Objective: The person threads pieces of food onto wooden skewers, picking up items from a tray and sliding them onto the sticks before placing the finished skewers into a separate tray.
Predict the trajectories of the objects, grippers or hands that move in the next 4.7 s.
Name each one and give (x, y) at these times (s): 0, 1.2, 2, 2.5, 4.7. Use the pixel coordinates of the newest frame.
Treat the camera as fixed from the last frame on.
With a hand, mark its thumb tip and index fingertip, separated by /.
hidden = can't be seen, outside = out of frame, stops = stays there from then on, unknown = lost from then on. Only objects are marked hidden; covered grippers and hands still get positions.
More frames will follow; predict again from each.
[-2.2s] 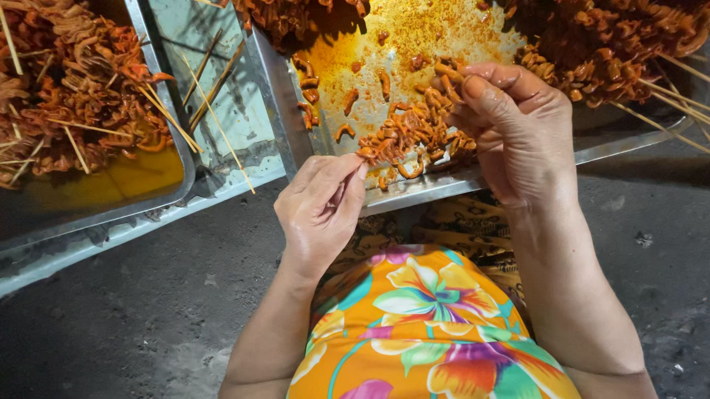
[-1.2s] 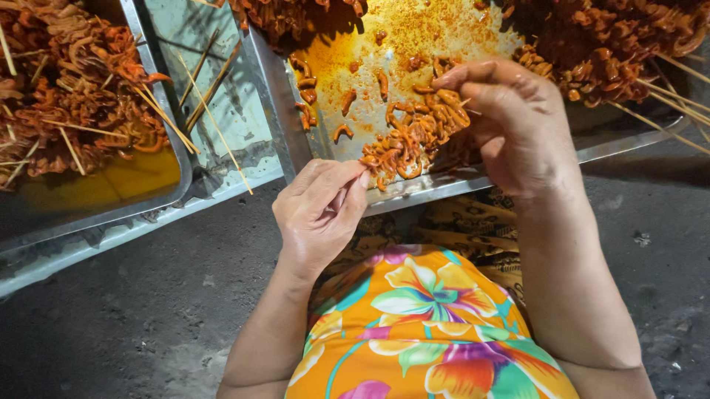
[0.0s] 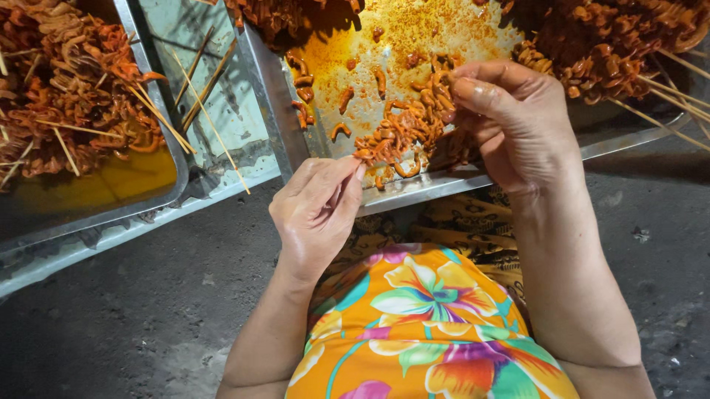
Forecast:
skewer of orange marinated intestines: (406, 129) (423, 101) (422, 99) (423, 98) hidden
left hand: (359, 168)/(354, 160) (358, 164)/(356, 153) (361, 163)/(360, 153) (356, 167)/(356, 152) outside
right hand: (470, 86)/(470, 76) (495, 59)/(456, 47) (402, 149)/(398, 64) (384, 135)/(386, 93) (531, 263)/(528, 254)

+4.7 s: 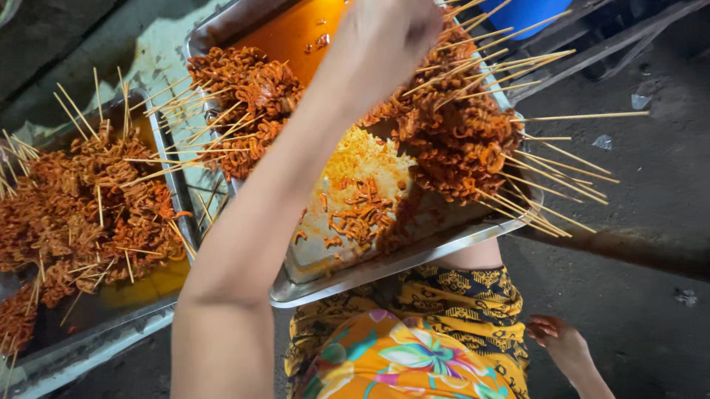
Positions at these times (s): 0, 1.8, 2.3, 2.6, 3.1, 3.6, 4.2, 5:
right hand: (525, 322)/(524, 313) (528, 321)/(518, 308) (565, 263)/(572, 259) (380, 263)/(370, 243) (340, 231)/(334, 221) stops

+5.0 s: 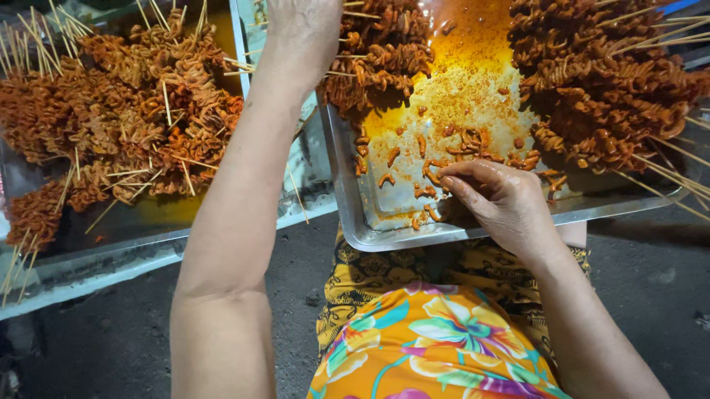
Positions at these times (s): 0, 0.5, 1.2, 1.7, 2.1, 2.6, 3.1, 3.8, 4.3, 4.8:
skewer of orange marinated intestines: hidden hidden hidden (370, 46) (370, 46) (370, 46) (388, 47) (444, 148) (449, 165) (445, 163)
small bunch of intestine skewers: (377, 75) (377, 75) (377, 75) (374, 82) (382, 98) stops
small curled piece of orange intestine: (433, 172) (436, 175) (435, 173) (433, 171) (434, 173) (433, 172) (439, 170) (516, 124) (487, 136) (486, 137)
right hand: (451, 185)/(446, 171) (455, 186)/(451, 175) (455, 186)/(451, 174) (454, 184)/(450, 170) (451, 187)/(448, 172) (452, 186)/(448, 173) (455, 183)/(450, 171) (532, 132)/(528, 120) (507, 138)/(503, 123) (508, 136)/(509, 131)

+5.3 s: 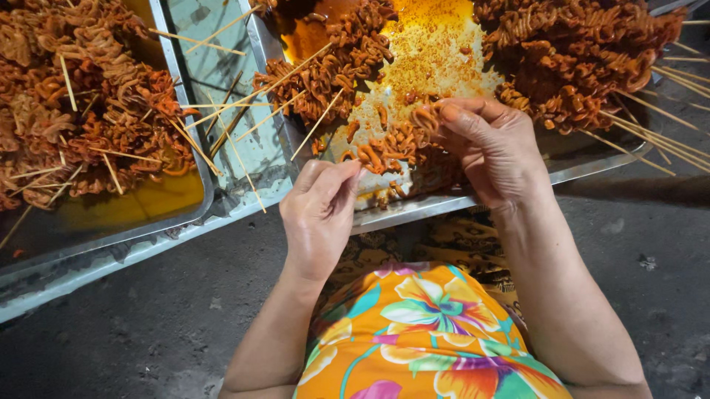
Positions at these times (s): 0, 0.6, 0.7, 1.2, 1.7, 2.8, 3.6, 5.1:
skewer of orange marinated intestines: (397, 142) (400, 141) (393, 140) (391, 136) (395, 143) (399, 144) (402, 141) (417, 142)
left hand: (361, 173)/(355, 165) (360, 174)/(353, 171) (360, 175)/(353, 171) (346, 178)/(343, 170) (361, 174)/(357, 166) (364, 177)/(358, 171) (368, 176)/(363, 169) (368, 182)/(370, 171)
right hand: (453, 113)/(450, 107) (432, 142)/(412, 123) (419, 149)/(404, 137) (408, 140)/(397, 132) (418, 139)/(413, 149) (457, 108)/(450, 97) (465, 113)/(456, 87) (468, 106)/(463, 103)

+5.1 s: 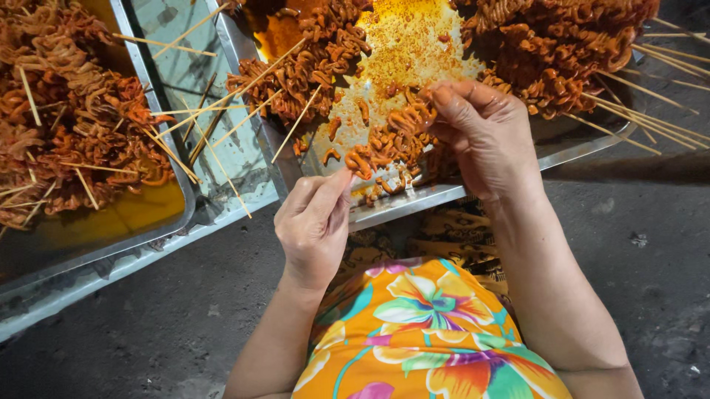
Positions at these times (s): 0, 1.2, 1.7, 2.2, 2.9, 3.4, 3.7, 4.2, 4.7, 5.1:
skewer of orange marinated intestines: (394, 136) (396, 135) (410, 126) (401, 124) (375, 127) (380, 124) (381, 127) (391, 130) (379, 124) (355, 106)
left hand: (346, 181)/(346, 171) (354, 178)/(349, 168) (364, 175)/(359, 167) (354, 175)/(354, 160) (337, 172)/(334, 162) (341, 176)/(338, 164) (344, 176)/(339, 166) (348, 178)/(345, 168) (342, 175)/(338, 166) (325, 169)/(320, 161)
right hand: (446, 95)/(441, 92) (405, 128)/(404, 98) (376, 166)/(381, 100) (374, 169)/(379, 93) (438, 116)/(434, 106) (402, 148)/(393, 139) (407, 142)/(391, 154) (401, 157)/(390, 156) (391, 190)/(381, 175) (474, 127)/(472, 111)

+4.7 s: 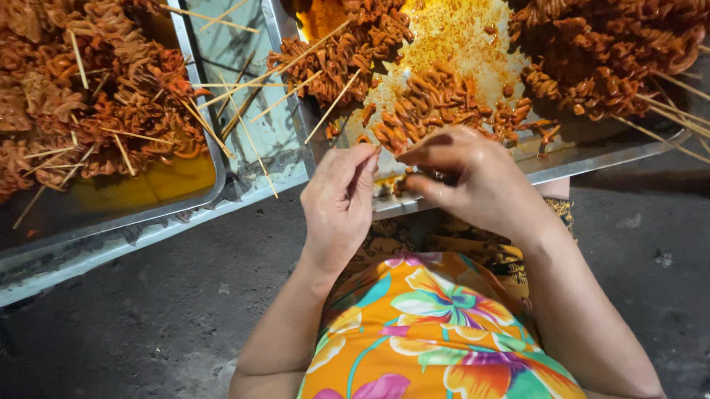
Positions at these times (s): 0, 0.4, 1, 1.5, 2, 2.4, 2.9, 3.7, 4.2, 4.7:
skewer of orange marinated intestines: (417, 109) (394, 88) (400, 97) (402, 102) (432, 121) (436, 133) (429, 126) (430, 122) (427, 127) (430, 116)
small curled piece of orange intestine: hidden hidden hidden (481, 103) (488, 88) (492, 77) (484, 80) (479, 80) (472, 94) hidden
left hand: (373, 159)/(371, 150) (357, 151)/(353, 143) (362, 154)/(355, 146) (362, 154)/(357, 146) (379, 165)/(378, 157) (384, 169)/(383, 159) (379, 167)/(378, 158) (380, 169)/(379, 155) (378, 167)/(378, 155) (376, 163)/(375, 154)
right hand: (421, 179)/(411, 163) (517, 118)/(518, 100) (476, 123)/(476, 103) (493, 107)/(499, 96) (514, 91)/(513, 77) (519, 83)/(521, 72) (510, 89)/(518, 77) (501, 91)/(507, 78) (484, 102)/(492, 89) (568, 101)/(572, 81)

